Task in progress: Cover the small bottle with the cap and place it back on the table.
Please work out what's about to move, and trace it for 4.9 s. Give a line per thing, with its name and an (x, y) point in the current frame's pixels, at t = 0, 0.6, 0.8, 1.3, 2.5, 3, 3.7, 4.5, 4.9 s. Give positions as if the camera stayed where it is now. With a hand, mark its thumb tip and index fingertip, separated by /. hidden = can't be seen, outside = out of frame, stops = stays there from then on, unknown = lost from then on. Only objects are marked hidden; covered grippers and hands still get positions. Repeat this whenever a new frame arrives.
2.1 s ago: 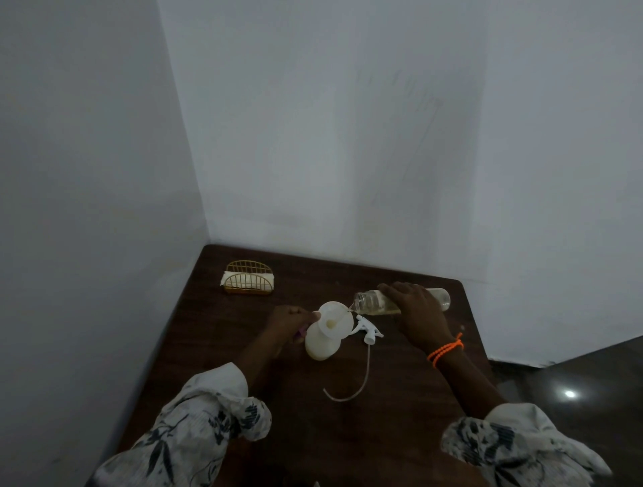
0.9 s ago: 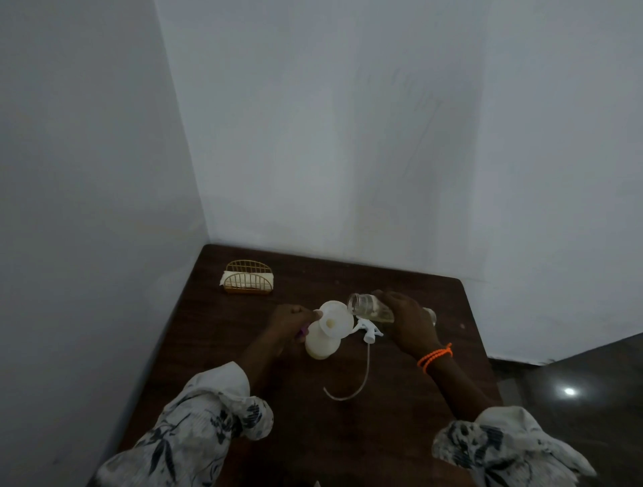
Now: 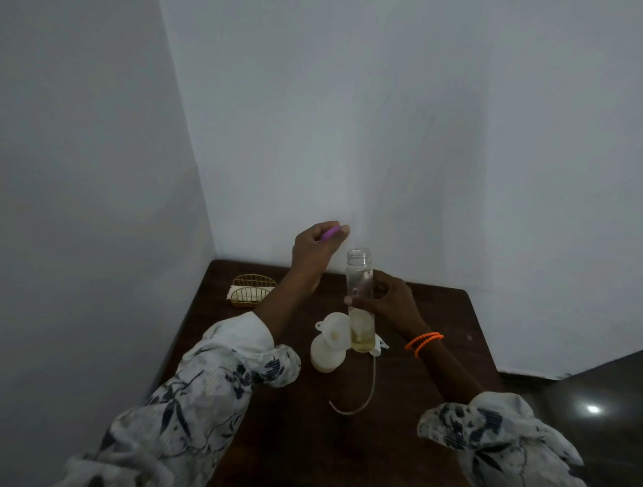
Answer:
small clear bottle: (361, 301) (358, 291) (354, 289) (354, 289) (350, 280) (350, 279) (349, 276) (326, 262) (308, 272)
purple bottle cap: (331, 232) (353, 236) (351, 232) (351, 232) (354, 225) (355, 225) (356, 223) (332, 228) (315, 241)
left hand: (345, 231)/(339, 227) (368, 243)/(360, 226) (363, 240)/(359, 224) (355, 238)/(351, 223) (353, 220)/(355, 220) (351, 221)/(349, 219) (359, 221)/(357, 219) (333, 242)/(332, 221) (316, 254)/(314, 237)
right hand: (347, 301)/(357, 284) (342, 284)/(353, 266) (339, 282)/(351, 269) (339, 281)/(348, 264) (338, 273)/(346, 252) (341, 272)/(348, 252) (340, 267)/(349, 249) (317, 255)/(328, 237) (308, 259)/(316, 246)

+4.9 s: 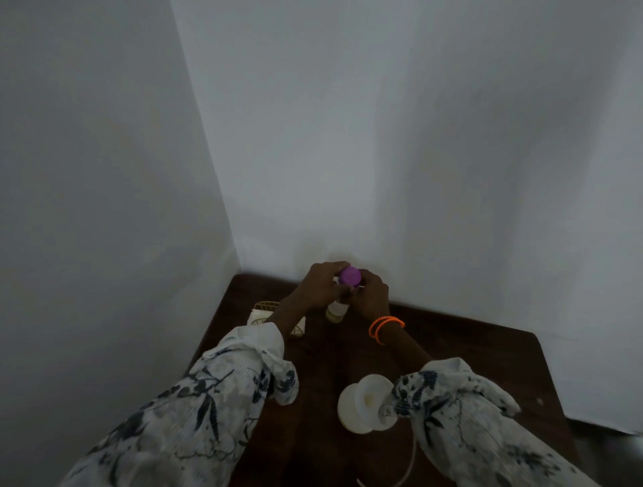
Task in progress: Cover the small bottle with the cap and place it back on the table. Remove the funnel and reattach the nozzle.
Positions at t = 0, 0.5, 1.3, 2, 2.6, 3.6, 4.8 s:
small clear bottle: (340, 304) (336, 302) (333, 293) stops
purple bottle cap: (351, 276) (343, 275) (338, 271) stops
white funnel: (375, 401) (375, 401) (377, 404) (378, 398) (382, 341) (361, 310) (360, 314)
white trigger nozzle with tube: (409, 393) (409, 393) (409, 393) (409, 393) (409, 393) (409, 393) (401, 381)
left hand: (350, 291)/(349, 267) (345, 288)/(333, 259) (354, 384)/(355, 388) (355, 392)/(359, 377) (358, 331)/(359, 333) (357, 330)/(357, 325) (358, 436)/(353, 368)
right hand: (340, 294)/(351, 277) (335, 296)/(346, 274) (393, 384)/(391, 383) (395, 388)/(394, 380) (396, 328)/(394, 320) (369, 326)/(374, 318) (396, 392)/(417, 385)

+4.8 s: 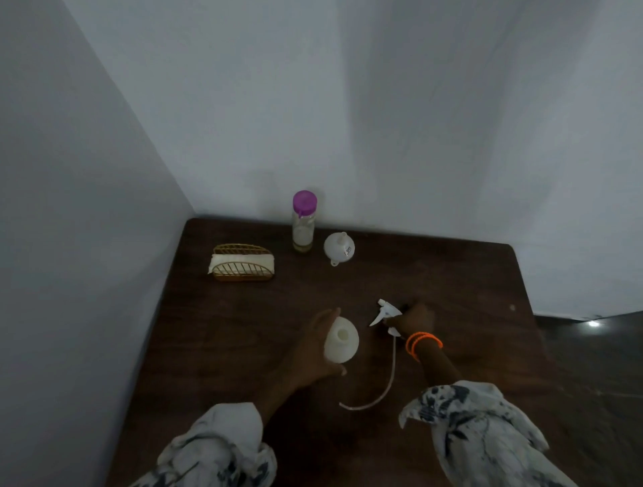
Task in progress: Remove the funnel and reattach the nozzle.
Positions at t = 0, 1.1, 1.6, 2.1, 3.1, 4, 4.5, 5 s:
translucent white spray bottle: (340, 340) (334, 334) (342, 344) (350, 353) (356, 327) (355, 321) (364, 317) (360, 314)
white trigger nozzle with tube: (388, 313) (442, 295) (443, 293) (445, 291) (392, 334) (375, 308) (404, 302) (399, 301)
right hand: (384, 324)/(404, 314) (431, 284)/(429, 282) unknown

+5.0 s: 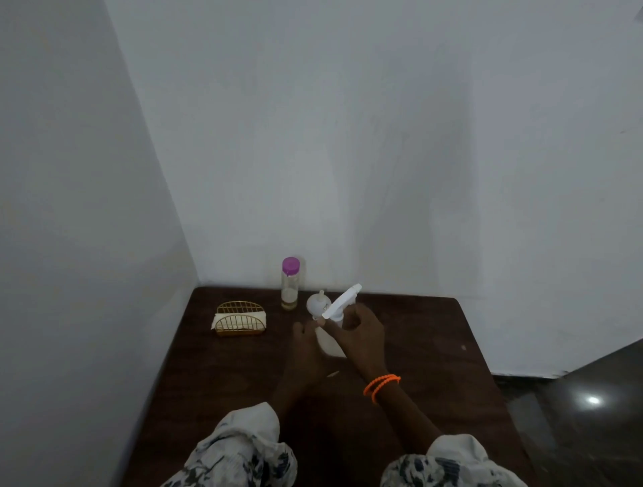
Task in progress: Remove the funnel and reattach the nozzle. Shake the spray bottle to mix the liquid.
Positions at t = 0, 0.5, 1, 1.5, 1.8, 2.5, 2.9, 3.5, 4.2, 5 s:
translucent white spray bottle: (331, 344) (328, 339) (333, 340) (322, 340) (325, 348) (333, 360) (338, 359) (338, 370) (364, 423) (367, 486)
white trigger nozzle with tube: (342, 302) (335, 295) (347, 304) (325, 301) (334, 308) (333, 312) (331, 309) (334, 311) (393, 366) (393, 412)
left hand: (351, 362)/(323, 322) (350, 351)/(322, 318) (349, 358)/(323, 318) (338, 361)/(316, 321) (333, 369)/(317, 326) (339, 378)/(336, 326) (346, 376)/(329, 320) (349, 389)/(328, 338) (375, 449)/(355, 398) outside/(375, 473)
right hand: (321, 321)/(344, 324) (331, 327)/(344, 317) (331, 312)/(348, 305) (350, 324)/(339, 304) (327, 320)/(321, 294) (328, 328)/(338, 286) (327, 324)/(334, 299) (324, 326)/(354, 297) (382, 363)/(377, 368) (373, 404)/(376, 425)

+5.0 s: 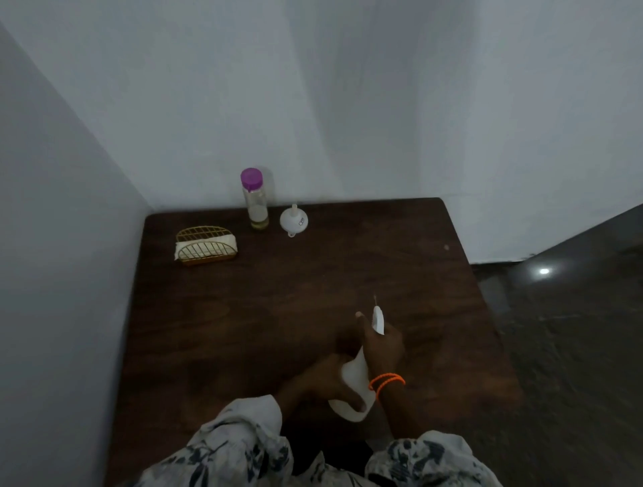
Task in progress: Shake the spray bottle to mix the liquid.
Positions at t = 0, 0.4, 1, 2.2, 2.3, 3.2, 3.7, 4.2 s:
translucent white spray bottle: (355, 387) (350, 388) (338, 385) (342, 391) (341, 389) (341, 288) (337, 225) (341, 209)
white trigger nozzle with tube: (378, 320) (355, 321) (321, 322) (304, 339) (304, 337) (340, 251) (346, 199) (348, 180)
left hand: (365, 412)/(362, 372) (366, 412)/(352, 361) (347, 402)/(330, 351) (354, 405)/(324, 361) (356, 402)/(327, 360) (356, 308)/(335, 273) (350, 238)/(329, 217) (350, 223)/(331, 203)
right hand: (357, 316)/(361, 334) (333, 324)/(338, 328) (302, 330)/(310, 330) (288, 354)/(298, 345) (288, 352)/(299, 344) (335, 278)/(348, 253) (342, 220)/(352, 199) (344, 200)/(353, 185)

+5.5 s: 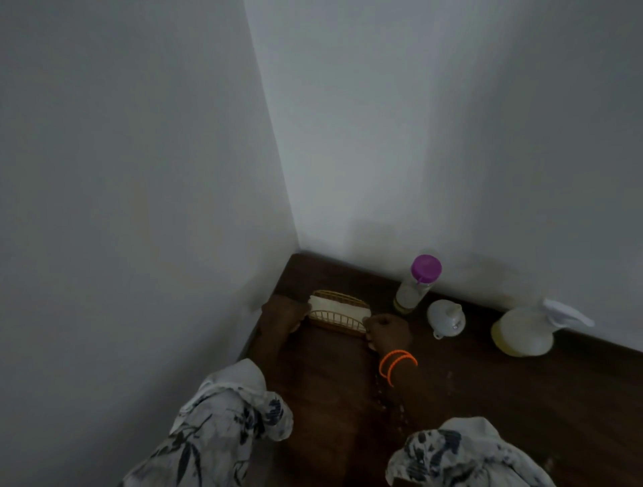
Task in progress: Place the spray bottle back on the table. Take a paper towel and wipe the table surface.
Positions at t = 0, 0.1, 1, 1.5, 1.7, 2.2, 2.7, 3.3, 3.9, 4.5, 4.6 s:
folded white paper towel: (339, 311) (338, 311) (335, 298) (374, 289) (395, 349) (423, 351) (424, 345) (403, 347) (352, 432) outside (422, 463)
left hand: (313, 307)/(304, 314) (313, 309)/(303, 314) (323, 269)/(318, 273) (364, 279)/(361, 278) (377, 346)/(375, 339) (392, 373)/(389, 358) (408, 356)/(409, 325) (390, 370)/(392, 336) (327, 469)/(339, 441) outside/(389, 485) (398, 486)/(406, 442)
right hand: (364, 319)/(366, 320) (363, 319)/(366, 320) (355, 312)/(365, 302) (374, 311)/(373, 304) (415, 373)/(410, 363) (438, 401)/(431, 381) (410, 366)/(419, 337) (389, 378)/(397, 341) (347, 484)/(345, 437) outside outside/(419, 464)

